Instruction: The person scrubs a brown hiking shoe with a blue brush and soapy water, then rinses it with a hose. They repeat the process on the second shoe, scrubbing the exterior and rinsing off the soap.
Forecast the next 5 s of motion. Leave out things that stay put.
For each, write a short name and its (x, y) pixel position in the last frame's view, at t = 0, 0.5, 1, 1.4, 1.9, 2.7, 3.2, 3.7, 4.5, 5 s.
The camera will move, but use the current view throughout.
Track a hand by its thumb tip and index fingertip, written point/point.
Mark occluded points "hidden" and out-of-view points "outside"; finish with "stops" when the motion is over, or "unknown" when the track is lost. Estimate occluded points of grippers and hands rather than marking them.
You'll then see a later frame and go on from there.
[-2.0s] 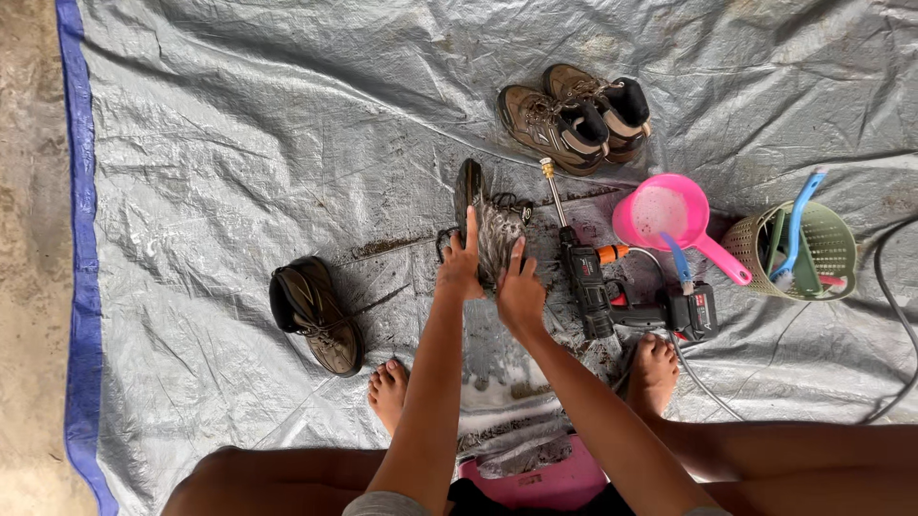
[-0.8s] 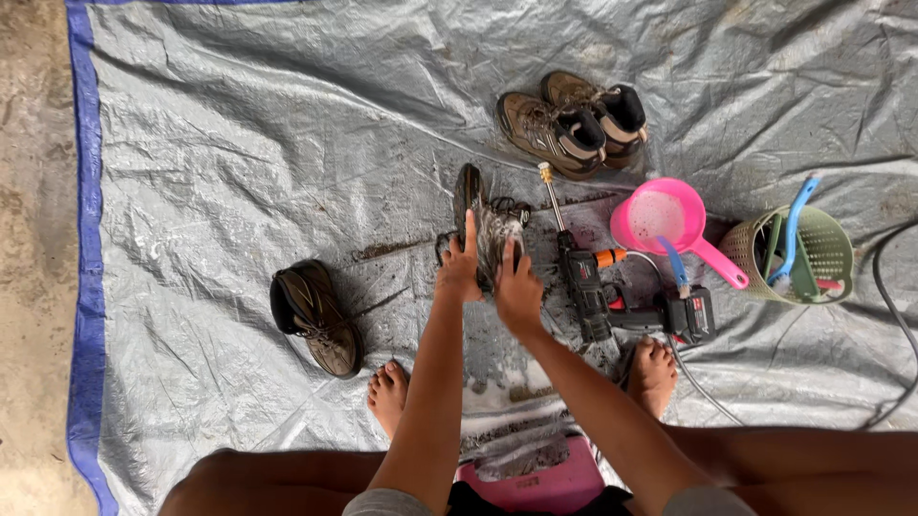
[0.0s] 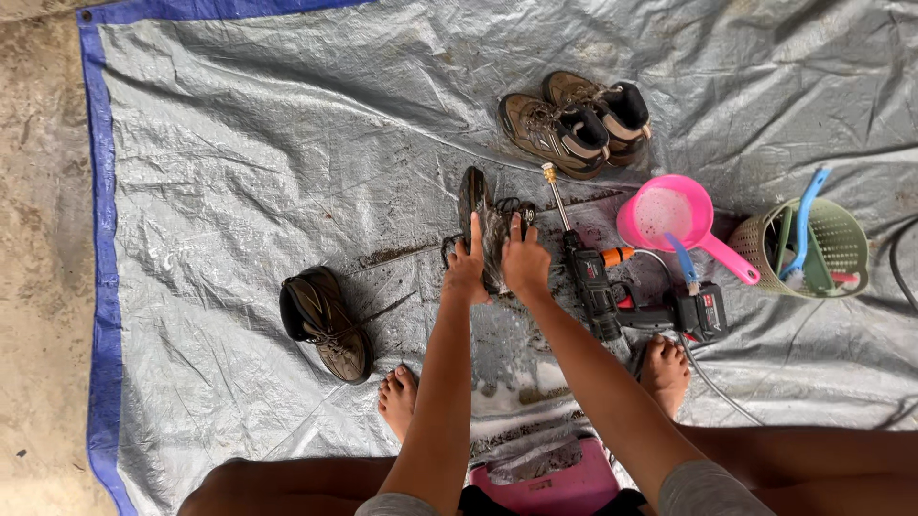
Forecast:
small black scrub brush: (518, 226) (523, 232) (518, 248) (514, 257) (506, 251) (492, 232) (490, 232) (488, 222) (478, 172) (491, 232)
right hand: (510, 240)/(518, 214) (512, 240)/(522, 216) (510, 251)/(521, 228) (503, 268)/(512, 244) (495, 262)/(504, 238) (486, 238)/(495, 217) (484, 241)/(491, 218) (480, 231)/(486, 208) (473, 176)/(477, 164) (485, 236)/(491, 215)

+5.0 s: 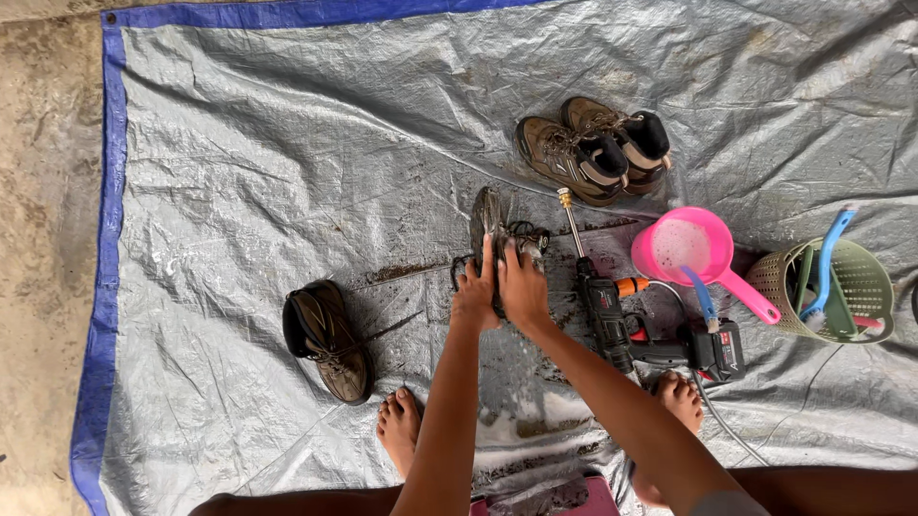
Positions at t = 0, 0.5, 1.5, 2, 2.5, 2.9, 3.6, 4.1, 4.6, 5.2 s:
small black scrub brush: (508, 255) (516, 260) (517, 274) (512, 200) (519, 269) (522, 237) (530, 261) (547, 227) (528, 285) (514, 282)
right hand: (501, 259)/(509, 238) (506, 266)/(513, 247) (506, 289)/(513, 261) (503, 211)/(512, 185) (509, 284)/(518, 256) (512, 255)/(522, 226) (520, 274)/(533, 247) (539, 242)/(552, 214) (521, 300)/(528, 270) (507, 299)/(515, 269)

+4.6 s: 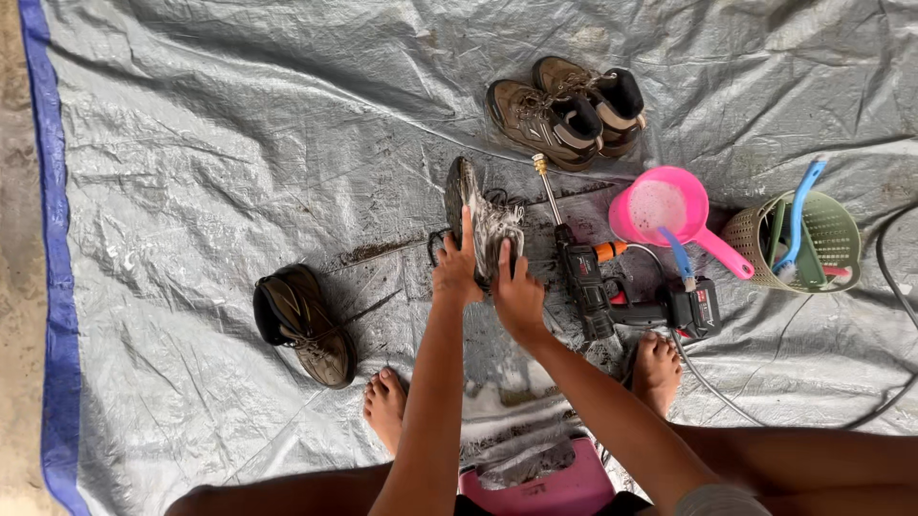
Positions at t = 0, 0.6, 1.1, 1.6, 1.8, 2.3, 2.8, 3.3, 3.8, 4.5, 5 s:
small black scrub brush: (506, 257) (493, 254) (490, 255) (471, 241) (468, 274) (471, 280) (470, 264) (495, 223) (493, 220) (495, 224) (486, 210)
left hand: (475, 293)/(465, 210) (475, 296)/(464, 212) (469, 298)/(466, 221) (456, 263)/(463, 188) (454, 261)/(461, 189) (441, 245)/(459, 188) (448, 250)/(460, 186) (444, 246)/(464, 182) (439, 245)/(465, 181) (471, 271)/(465, 201) (477, 296)/(465, 212)
right hand: (500, 272)/(506, 240) (486, 271)/(493, 241) (487, 273)/(493, 240) (463, 255)/(472, 219) (464, 292)/(469, 259) (459, 296)/(470, 264) (462, 278)/(473, 247) (481, 239)/(498, 209) (482, 233)/(496, 207) (487, 235)/(497, 209) (479, 224)/(487, 192)

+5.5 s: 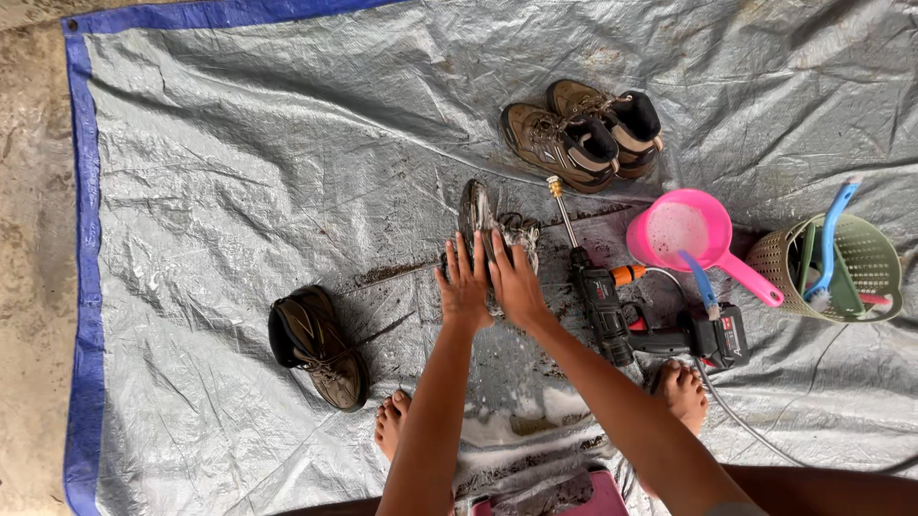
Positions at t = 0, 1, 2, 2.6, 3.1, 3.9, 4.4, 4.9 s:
small black scrub brush: (493, 245) (493, 183) (498, 241) (498, 242) (491, 222) (500, 254) (507, 229) (511, 227)
right hand: (493, 262)/(494, 229) (488, 193)/(493, 170) (495, 254)/(498, 226) (498, 260)/(498, 228) (485, 235)/(485, 206) (496, 269)/(498, 239) (502, 247)/(506, 220) (505, 239)/(515, 215)

